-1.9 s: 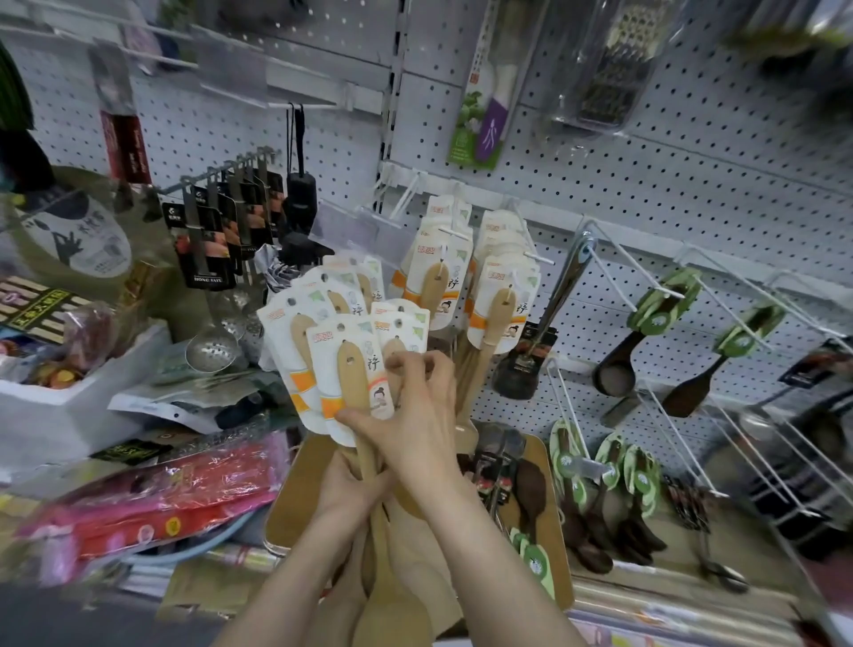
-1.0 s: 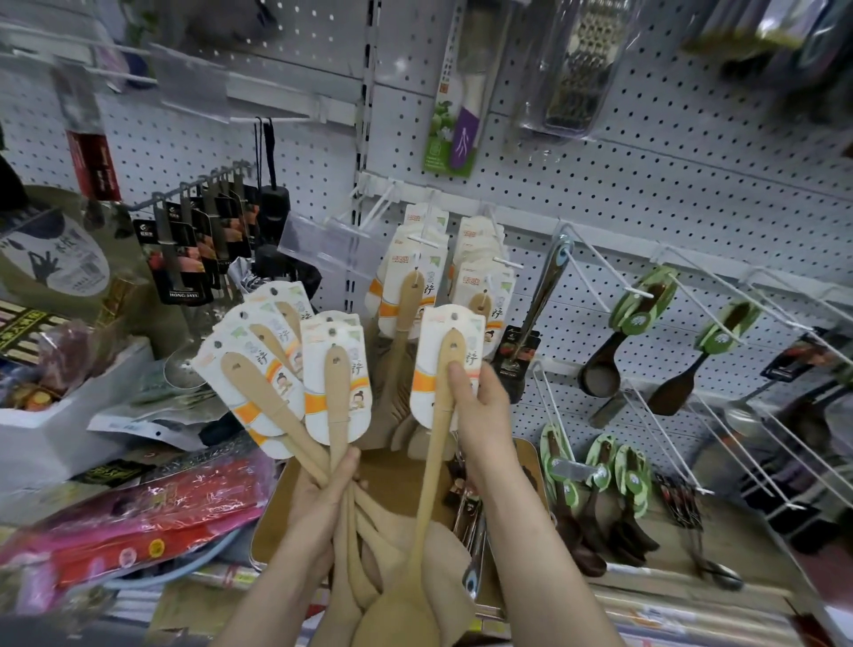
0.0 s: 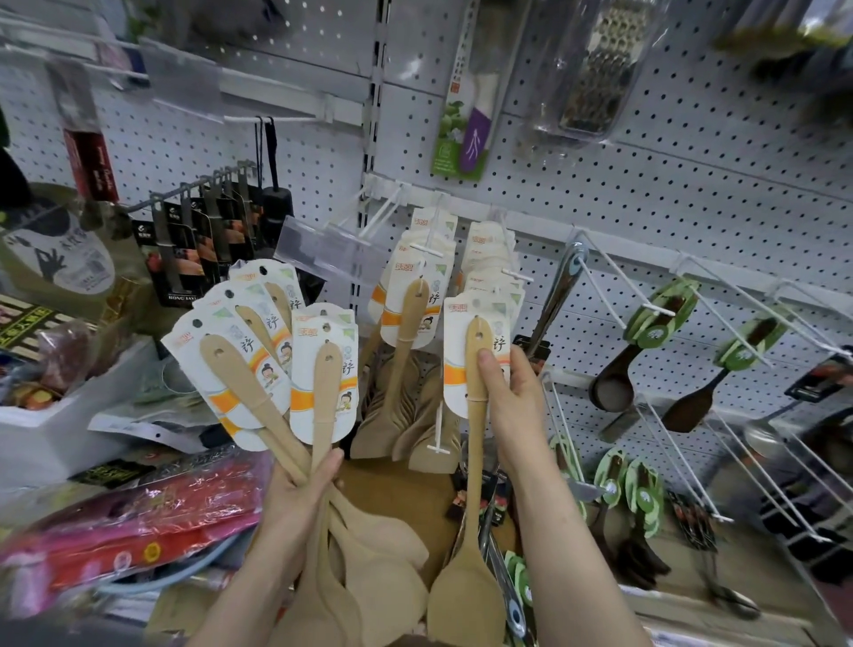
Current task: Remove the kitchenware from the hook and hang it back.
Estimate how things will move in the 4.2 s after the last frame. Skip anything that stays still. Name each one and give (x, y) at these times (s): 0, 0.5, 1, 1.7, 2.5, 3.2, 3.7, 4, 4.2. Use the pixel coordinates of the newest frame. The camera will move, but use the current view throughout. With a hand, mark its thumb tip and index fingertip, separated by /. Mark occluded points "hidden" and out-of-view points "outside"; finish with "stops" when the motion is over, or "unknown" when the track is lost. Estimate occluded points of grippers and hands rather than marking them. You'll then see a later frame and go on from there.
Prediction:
bunch of wooden spatulas with white cards: (317, 474) (297, 469) (304, 470) (322, 475) (348, 491) (320, 467) (321, 462) (335, 463) (340, 462)
wooden spatula with white card: (475, 460) (476, 452) (479, 440) (455, 373) (447, 393) stops
wooden spatula with white card: hidden hidden hidden hidden (369, 505) (448, 461) (479, 458) (486, 438) (485, 393)
wooden spatula with white card: hidden hidden hidden hidden hidden (333, 442) (340, 440) (357, 438) (362, 436)
left hand: (339, 448)/(327, 445) (324, 452)/(306, 448) (330, 453)/(316, 448) (357, 459)/(338, 454) (365, 471)/(370, 486) (333, 442)/(333, 451) (336, 443)/(334, 448) (349, 439)/(348, 442) (352, 438)/(355, 445)
right hand: (484, 350)/(478, 344) (500, 352)/(505, 333) (500, 340)/(495, 345) (482, 344)/(506, 354) (383, 396)/(419, 386) (492, 337)/(491, 324) (499, 334)/(497, 324) (497, 318)/(497, 312) (494, 303)/(501, 310)

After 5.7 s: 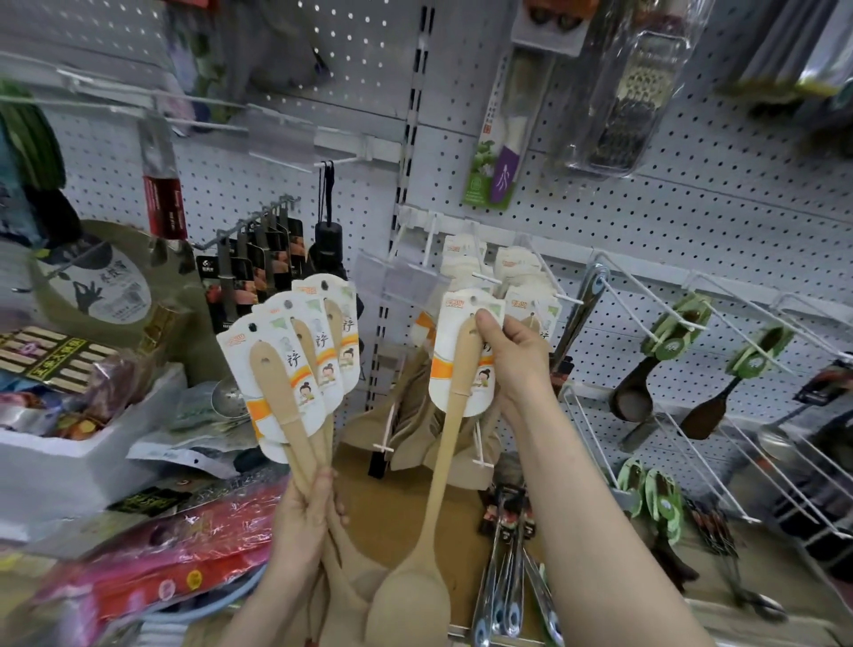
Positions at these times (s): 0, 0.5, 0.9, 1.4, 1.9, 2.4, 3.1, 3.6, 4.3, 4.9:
bunch of wooden spatulas with white cards: (317, 487) (330, 447) (345, 437) (376, 465) (377, 496) (376, 477) (355, 458) (375, 480) (378, 474) (314, 451)
wooden spatula with white card: (443, 464) (460, 413) (462, 361) (455, 354) (455, 354) hidden hidden hidden hidden hidden
wooden spatula with white card: hidden hidden hidden hidden (394, 485) (433, 455) (451, 413) (472, 299) stops
wooden spatula with white card: hidden hidden hidden hidden hidden hidden hidden (407, 433) (427, 441) (459, 416)
wooden spatula with white card: hidden hidden hidden hidden hidden (390, 423) (365, 412) (377, 410) (393, 407) (323, 408)
left hand: (327, 468)/(335, 480) (340, 426)/(347, 439) (347, 417)/(359, 430) (374, 435)/(394, 451) (387, 474)/(395, 496) (381, 442)/(393, 451) (359, 424)/(373, 434) (390, 454)/(397, 470) (392, 439)/(400, 459) (324, 429)/(335, 444)
right hand: (474, 310)/(465, 318) (485, 299)/(483, 329) (482, 285)/(480, 314) (434, 340)/(438, 338) (407, 372)/(425, 378) (456, 354)/(463, 346) (488, 318)/(490, 317) (454, 322)/(455, 333) (483, 325)/(486, 330) (481, 321)/(484, 328)

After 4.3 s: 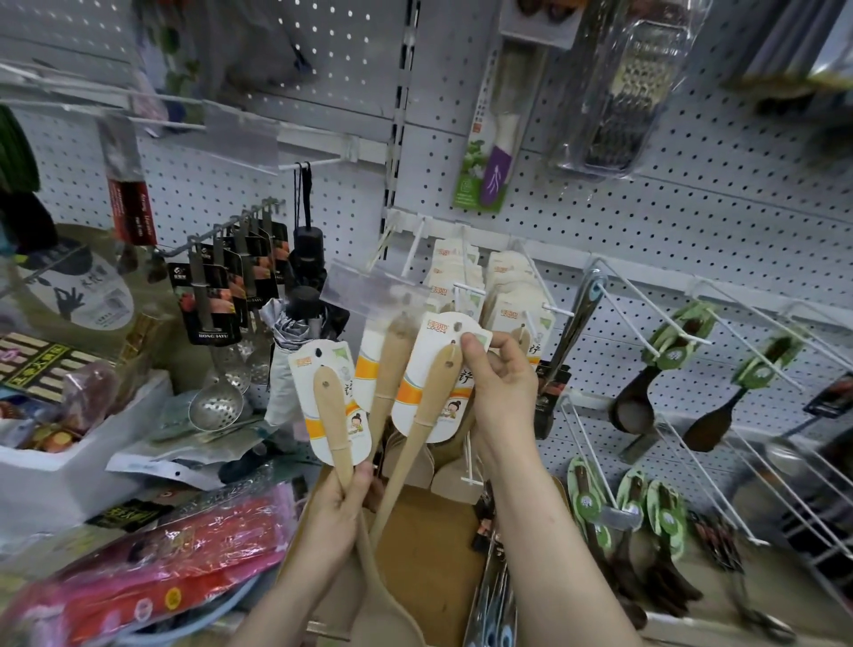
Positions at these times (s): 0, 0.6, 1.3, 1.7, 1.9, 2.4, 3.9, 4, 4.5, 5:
bunch of wooden spatulas with white cards: (355, 496) (288, 472) (314, 471) (318, 489) (328, 507) (370, 553) (406, 452) (407, 452) (421, 445) (420, 422)
wooden spatula with white card: (404, 464) (440, 435) (431, 430) (423, 411) (454, 322) (454, 322) (454, 322) (454, 322) hidden hidden
wooden spatula with white card: (377, 420) (304, 422) (327, 426) (340, 432) (359, 451) (418, 492) (495, 419) (490, 416) stops
left hand: (370, 458)/(380, 478) (299, 447)/(311, 462) (320, 436)/(338, 450) (328, 457)/(340, 476) (340, 487)/(353, 500) (393, 535)/(401, 549) (420, 424)/(429, 431) (421, 425)/(430, 434) (435, 413)/(445, 424) (430, 399)/(440, 408)
right hand: (466, 337)/(469, 343) (466, 332)/(468, 339) (467, 317)/(468, 323) (463, 298)/(471, 314) (469, 318)/(483, 302) (473, 382)/(467, 375) (541, 322)/(560, 322) (551, 327)/(562, 317) (481, 322)/(480, 325) (479, 309)/(480, 309)

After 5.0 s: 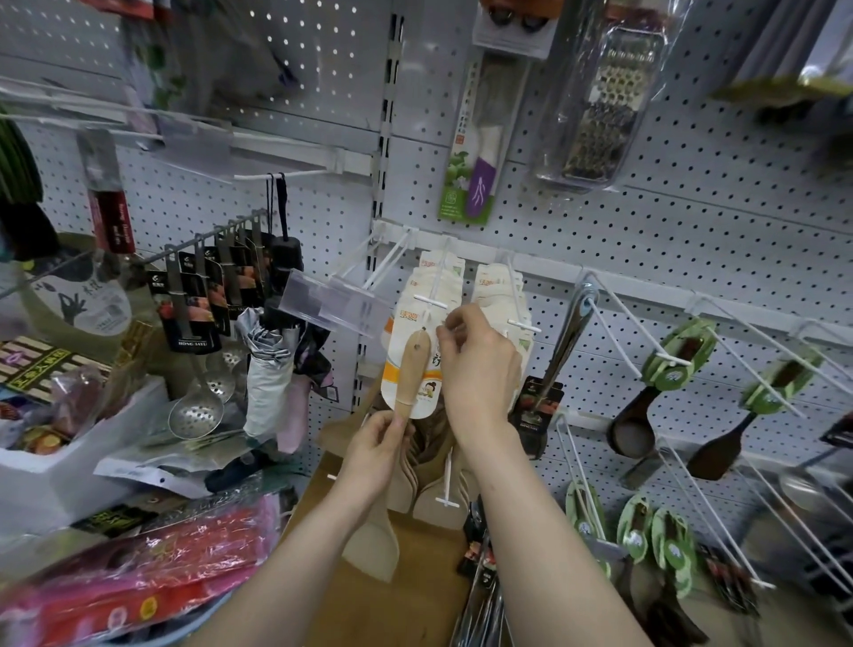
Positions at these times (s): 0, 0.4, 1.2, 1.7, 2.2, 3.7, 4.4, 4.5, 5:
bunch of wooden spatulas with white cards: (393, 438) (405, 412) stops
bunch of steel spatulas with blue handles: (480, 580) (480, 580) (480, 580) (492, 586) (486, 590) outside (525, 599) (534, 599) (584, 643)
left hand: (401, 414)/(412, 424) (407, 471)/(408, 447) (461, 621)/(460, 599) (472, 630)/(457, 612) (472, 622)/(473, 615) outside (579, 611)/(554, 592) (593, 623)/(578, 601) outside/(656, 634)
right hand: (448, 322)/(450, 322) (469, 425)/(457, 410) outside/(548, 618) (533, 611)/(527, 596) (475, 595)/(482, 607) (628, 635)/(626, 644) (599, 546)/(597, 512) (574, 559)/(570, 528) (624, 591)/(633, 577)

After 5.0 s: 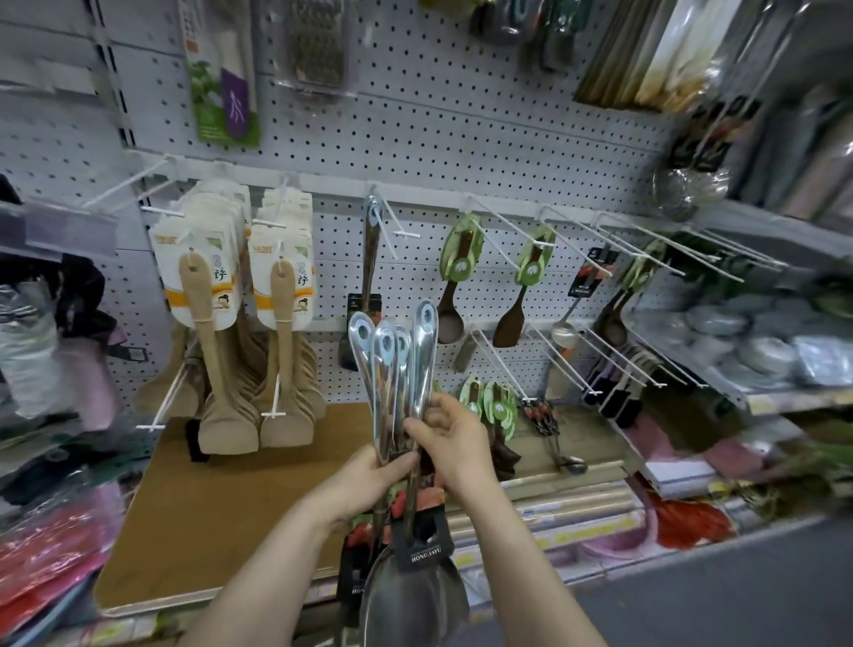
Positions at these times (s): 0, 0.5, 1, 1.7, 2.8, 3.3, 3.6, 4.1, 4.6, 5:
bunch of steel spatulas with blue handles: (392, 474) (412, 469) (412, 414) (330, 410) (316, 409) (325, 403) (324, 400) (341, 410) (321, 413) (324, 411)
steel utensil with blue handle: (414, 474) (445, 459) (459, 387) (432, 339) (423, 336) (415, 304) (401, 297) (385, 239) stops
steel spatula with blue handle: hidden hidden hidden hidden hidden hidden hidden (367, 374) (400, 360) (386, 348)
left hand: (419, 452)/(427, 442) (443, 450)/(437, 452) (434, 381)/(411, 406) (343, 379)/(359, 390) (336, 378)/(351, 396) (345, 375)/(357, 391) (345, 369)/(354, 382) (364, 366)/(353, 403) (346, 370)/(356, 373) (360, 385)/(358, 382)
right hand: (405, 422)/(412, 411) (430, 413)/(451, 431) (440, 353)/(439, 362) (409, 321)/(410, 329) (398, 302)/(403, 306) (400, 292)/(402, 288) (397, 296)/(403, 280) (356, 330)/(357, 329) (387, 299)/(401, 309) (381, 284)/(389, 301)

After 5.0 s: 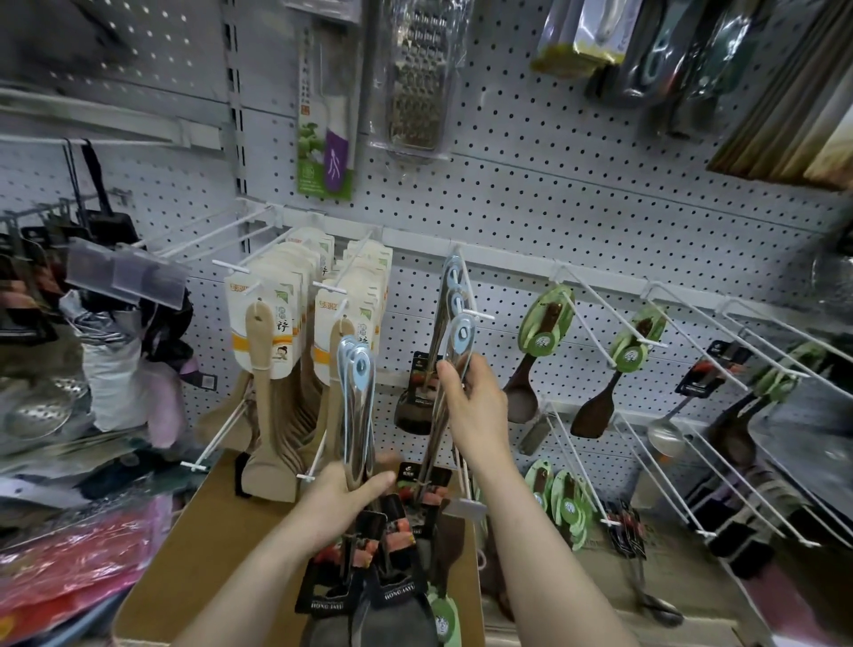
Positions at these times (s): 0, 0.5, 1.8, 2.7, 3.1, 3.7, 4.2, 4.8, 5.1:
bunch of steel spatulas with blue handles: (357, 494) (366, 489) (340, 462) (398, 464) (425, 455) (427, 443) (373, 412) (363, 396) (369, 395)
steel spatula with blue handle: (437, 434) (437, 401) (431, 403) hidden hidden hidden hidden hidden hidden
steel spatula with blue handle: hidden hidden (428, 453) (440, 415) (437, 410) (431, 403) (427, 396) stops
left hand: (400, 475)/(401, 465) (394, 458)/(400, 456) (375, 424)/(360, 448) (425, 414)/(428, 410) (454, 415)/(445, 426) (445, 409)/(452, 391) (402, 392)/(410, 374) (397, 377)/(403, 355) (397, 384)/(402, 353)
right hand: (443, 361)/(449, 380) (438, 372)/(445, 375) (448, 369)/(442, 388) (454, 353)/(451, 360) (452, 357)/(461, 351) (452, 342)/(466, 326) (448, 328)/(465, 323) (451, 323)/(473, 321) (445, 329)/(471, 326)

